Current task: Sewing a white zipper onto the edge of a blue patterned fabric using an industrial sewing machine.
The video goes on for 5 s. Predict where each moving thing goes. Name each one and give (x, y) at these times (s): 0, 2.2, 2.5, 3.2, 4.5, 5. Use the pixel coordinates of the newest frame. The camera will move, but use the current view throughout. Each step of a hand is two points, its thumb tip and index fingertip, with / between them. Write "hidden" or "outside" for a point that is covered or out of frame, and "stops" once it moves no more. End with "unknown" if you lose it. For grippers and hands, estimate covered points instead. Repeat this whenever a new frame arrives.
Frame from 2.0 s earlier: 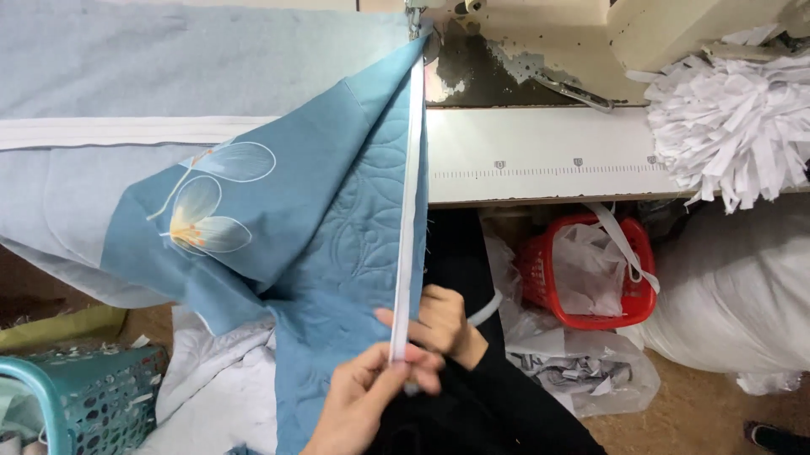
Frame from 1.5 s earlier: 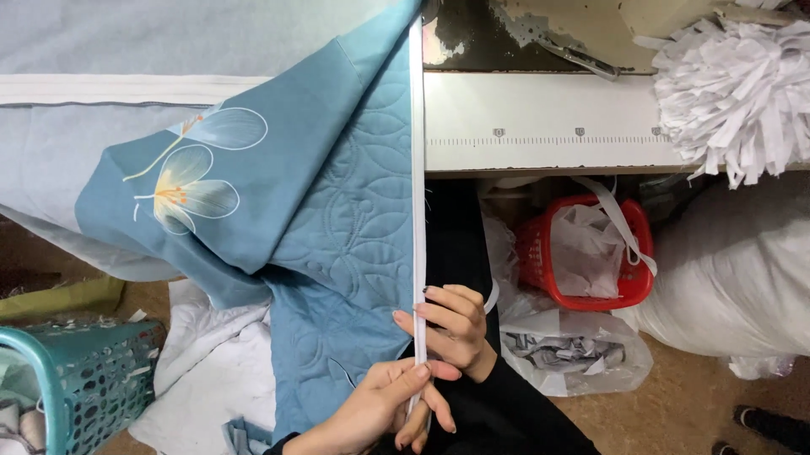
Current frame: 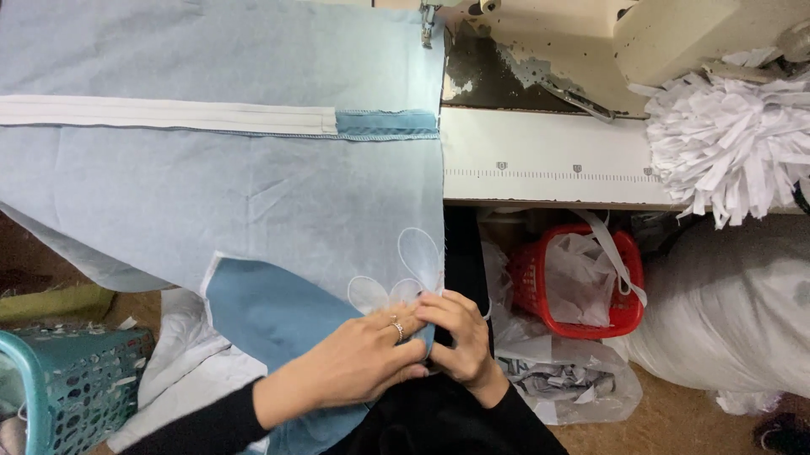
blue floral quilted fabric: (266, 196) (266, 127) (260, 129) (273, 70) (282, 94) (247, 107)
left hand: (421, 372)/(405, 358) (116, 7)/outside unknown
right hand: (422, 350)/(424, 342) (440, 245)/(421, 246) (443, 240)/(432, 256) (434, 223)/(434, 234) (440, 92)/(436, 54) (444, 261)/(475, 234)

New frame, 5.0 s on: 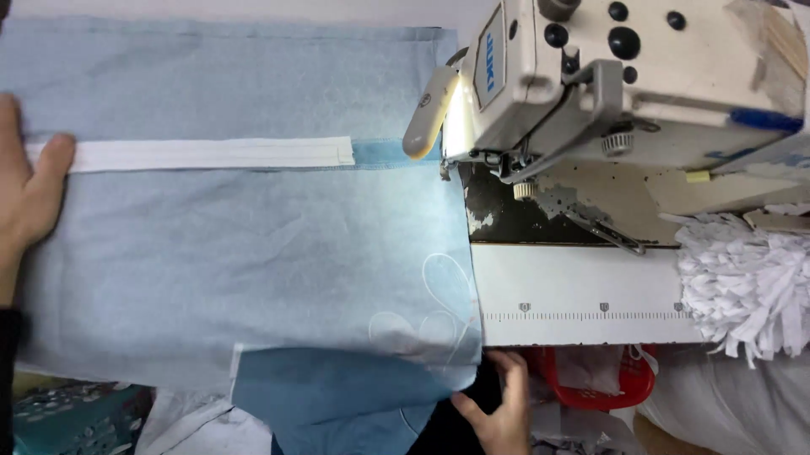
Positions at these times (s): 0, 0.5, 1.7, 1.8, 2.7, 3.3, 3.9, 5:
blue floral quilted fabric: (247, 240) (217, 303) (220, 392) (225, 411) (217, 425) (227, 408) (279, 369) (329, 221)
long white zipper tape: hidden (459, 356) (429, 441) (434, 445) (432, 453) outside hidden hidden
left hand: (61, 139)/(12, 99) (355, 410)/(372, 375) outside outside (102, 346)/(23, 277) outside (413, 146)/(420, 130) unknown
right hand: (458, 393)/(489, 353) (430, 393)/(447, 366) outside outside outside outside outside (459, 391)/(452, 397)

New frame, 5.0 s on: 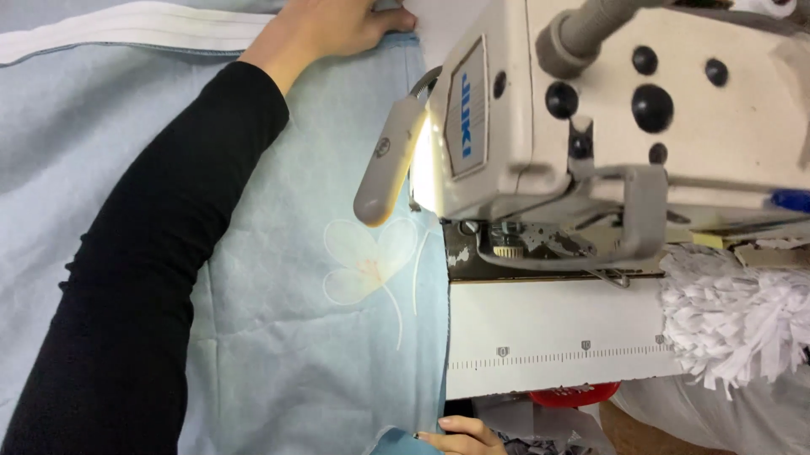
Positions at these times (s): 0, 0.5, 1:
blue floral quilted fabric: (278, 253) (285, 182) (199, 161)
right hand: (429, 452)/(422, 453) (444, 356)/(423, 351) (400, 358)/(384, 352)

